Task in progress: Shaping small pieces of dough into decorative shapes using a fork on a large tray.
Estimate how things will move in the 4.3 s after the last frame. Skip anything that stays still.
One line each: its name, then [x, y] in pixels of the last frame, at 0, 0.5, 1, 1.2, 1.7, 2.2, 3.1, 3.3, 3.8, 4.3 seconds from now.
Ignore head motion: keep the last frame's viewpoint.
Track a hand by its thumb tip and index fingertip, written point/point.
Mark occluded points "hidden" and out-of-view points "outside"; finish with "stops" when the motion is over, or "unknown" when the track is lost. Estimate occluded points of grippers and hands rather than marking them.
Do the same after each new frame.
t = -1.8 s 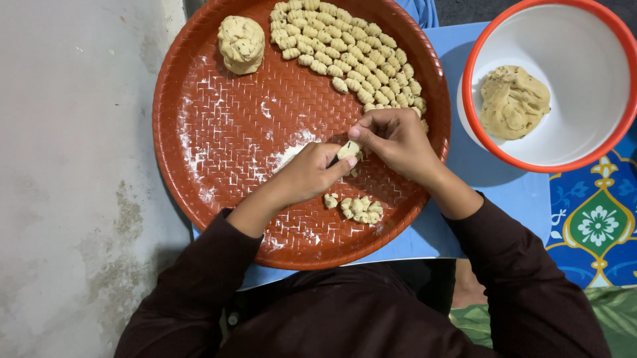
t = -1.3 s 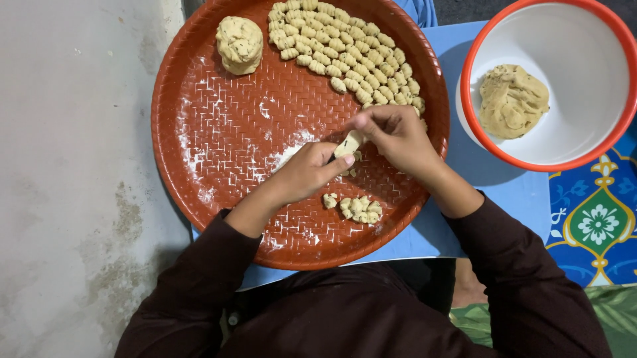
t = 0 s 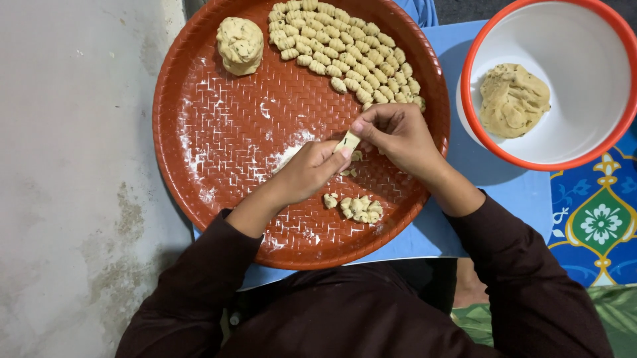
small dough piece: [348, 141] [347, 151] [348, 150] [350, 148] [352, 144] [350, 140] [342, 122] [343, 118] stops
left hand: [347, 150]/[338, 175] [344, 159]/[333, 182] [348, 154]/[347, 174] [351, 153]/[352, 173] [349, 151]/[352, 170] [340, 135]/[347, 165] [316, 112]/[334, 120] [316, 117]/[332, 123] [318, 116]/[345, 142] [321, 121]/[330, 166]
right hand: [354, 125]/[354, 131] [348, 137]/[348, 137] [349, 136]/[347, 133] [349, 132]/[349, 130] [353, 125]/[354, 125] [352, 120]/[351, 120] [335, 138]/[333, 137] [343, 129]/[338, 130] [345, 124]/[339, 125] [346, 122]/[340, 122]

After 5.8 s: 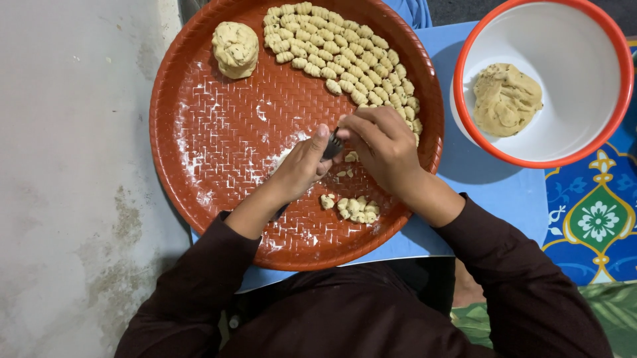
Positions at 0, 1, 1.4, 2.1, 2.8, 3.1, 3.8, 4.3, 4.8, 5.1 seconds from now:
metal fork: [314, 171] [316, 171] [317, 171] [318, 172] [319, 171] [318, 170] [311, 153] [310, 150] stops
small dough piece: [343, 120] [345, 124] [347, 124] [352, 122] [361, 114] [364, 106] [349, 96] [348, 96] [346, 99] [345, 101]
left hand: [323, 129]/[336, 168] [326, 130]/[337, 171] [329, 133]/[337, 171] [333, 134]/[339, 171] [331, 135]/[338, 170] [331, 135]/[337, 167] [315, 128]/[323, 153] stops
right hand: [344, 122]/[343, 120] [343, 124]/[347, 113] [348, 118]/[347, 114] [341, 125]/[342, 113] [352, 115]/[352, 101] [359, 109]/[357, 96] [346, 107]/[350, 93] [349, 101]/[350, 91] [346, 93]/[351, 90] [346, 169]/[342, 157]

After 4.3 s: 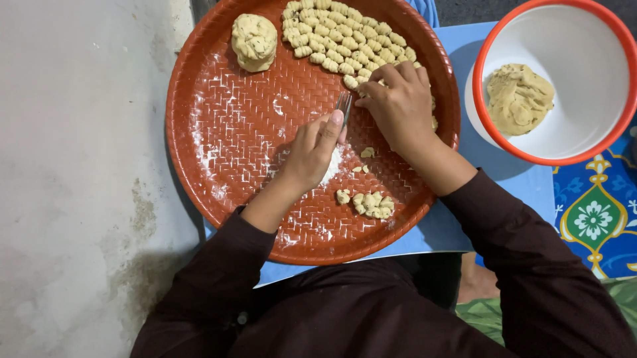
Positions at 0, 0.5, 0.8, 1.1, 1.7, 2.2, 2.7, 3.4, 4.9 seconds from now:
metal fork: [326, 143] [326, 142] [322, 142] [323, 139] [319, 139] [318, 145] [323, 164] [322, 169] [329, 171]
small dough piece: [343, 196] [343, 196] [343, 196] [343, 196] [343, 196] [341, 193] [361, 134] [354, 129] [363, 140]
left hand: [334, 118]/[338, 146] [334, 118]/[339, 144] [333, 113]/[340, 144] [332, 111]/[339, 143] [329, 110]/[336, 142] [328, 106]/[336, 141] [337, 111]/[348, 142] [343, 119]/[350, 151] [365, 151]/[354, 171]
right hand: [363, 96]/[364, 86] [361, 88]/[366, 85] [359, 163]/[356, 151] [354, 174]/[353, 169] [364, 171]/[361, 170] [347, 203]/[341, 180] [360, 140]/[355, 111] [357, 129]/[353, 116] [360, 127]/[363, 133]

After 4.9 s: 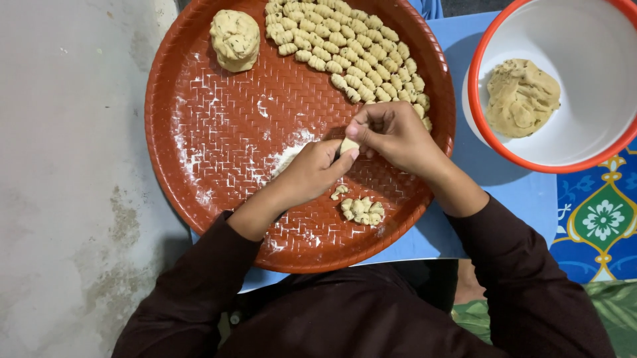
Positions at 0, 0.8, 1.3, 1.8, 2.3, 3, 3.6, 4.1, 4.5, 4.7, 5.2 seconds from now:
metal fork: [315, 177] [314, 181] [315, 181] [316, 176] [316, 177] [313, 168] [308, 165] [311, 169] stops
small dough piece: [348, 146] [349, 145] [351, 145] [352, 134] [349, 134] [338, 114] [325, 113] [334, 117] [343, 118] stops
left hand: [352, 156]/[341, 177] [352, 148]/[345, 176] [345, 139]/[347, 172] [339, 135]/[343, 170] [351, 144]/[347, 168] [329, 119]/[342, 143] [315, 111]/[335, 141] [336, 130]/[345, 148] [321, 114]/[331, 159] [314, 119]/[346, 152] [314, 115]/[344, 153]
right hand: [347, 130]/[351, 136] [348, 130]/[353, 135] [349, 131]/[354, 134] [348, 142]/[349, 131] [350, 132]/[350, 128] [344, 131]/[342, 130] [333, 177]/[340, 177] [368, 121]/[356, 119] [342, 128]/[343, 127] [334, 137]/[335, 132] [340, 134]/[333, 136]

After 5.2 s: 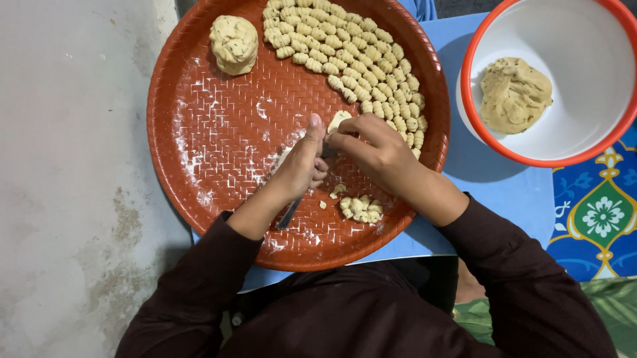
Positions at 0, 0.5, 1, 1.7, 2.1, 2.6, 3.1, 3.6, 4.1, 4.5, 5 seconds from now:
metal fork: [312, 171] [313, 171] [313, 172] [314, 173] [315, 174] [318, 172] [312, 168] [306, 159] [302, 157] stops
small dough piece: [339, 120] [340, 120] [341, 121] [346, 123] [349, 123] [354, 118] [386, 90] [361, 112] [357, 110] stops
left hand: [310, 117]/[342, 154] [313, 122]/[340, 155] [318, 121]/[331, 164] [322, 127]/[338, 168] [326, 127]/[339, 170] [326, 131]/[338, 174] [319, 122]/[333, 162] [310, 115]/[328, 153] [302, 118]/[321, 148] stops
right hand: [337, 135]/[330, 138] [338, 130]/[331, 131] [342, 117]/[338, 117] [335, 127]/[338, 113] [337, 127]/[339, 109] [347, 119]/[338, 107] [365, 111]/[360, 100] [358, 115]/[353, 105] [348, 110]/[357, 111] [320, 210]/[327, 180] [354, 181]/[352, 180]

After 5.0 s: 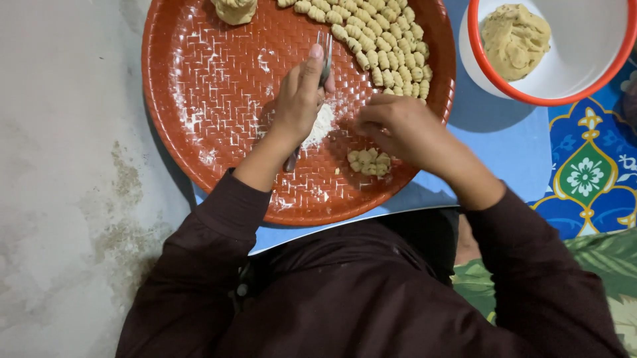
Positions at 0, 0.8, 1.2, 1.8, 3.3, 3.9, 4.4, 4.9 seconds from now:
metal fork: [313, 99] [322, 111] [321, 117] [318, 115] [323, 122] [320, 121] [317, 119] [316, 117]
small dough piece: hidden hidden [352, 84] [343, 83] [355, 88] [350, 89] [343, 82] [340, 79]
left hand: [314, 56]/[331, 93] [322, 57]/[347, 101] [341, 63]/[355, 106] [355, 80]/[346, 113] [350, 80]/[351, 114] [338, 67]/[348, 114] [353, 77]/[346, 114] [349, 75]/[341, 111]
right hand: [366, 132]/[364, 131] [371, 101]/[369, 101] [355, 74]/[352, 78] [362, 79]/[362, 75] [366, 84]/[367, 77] [359, 79]/[353, 81] [361, 81]/[359, 76] [363, 74]/[357, 62]

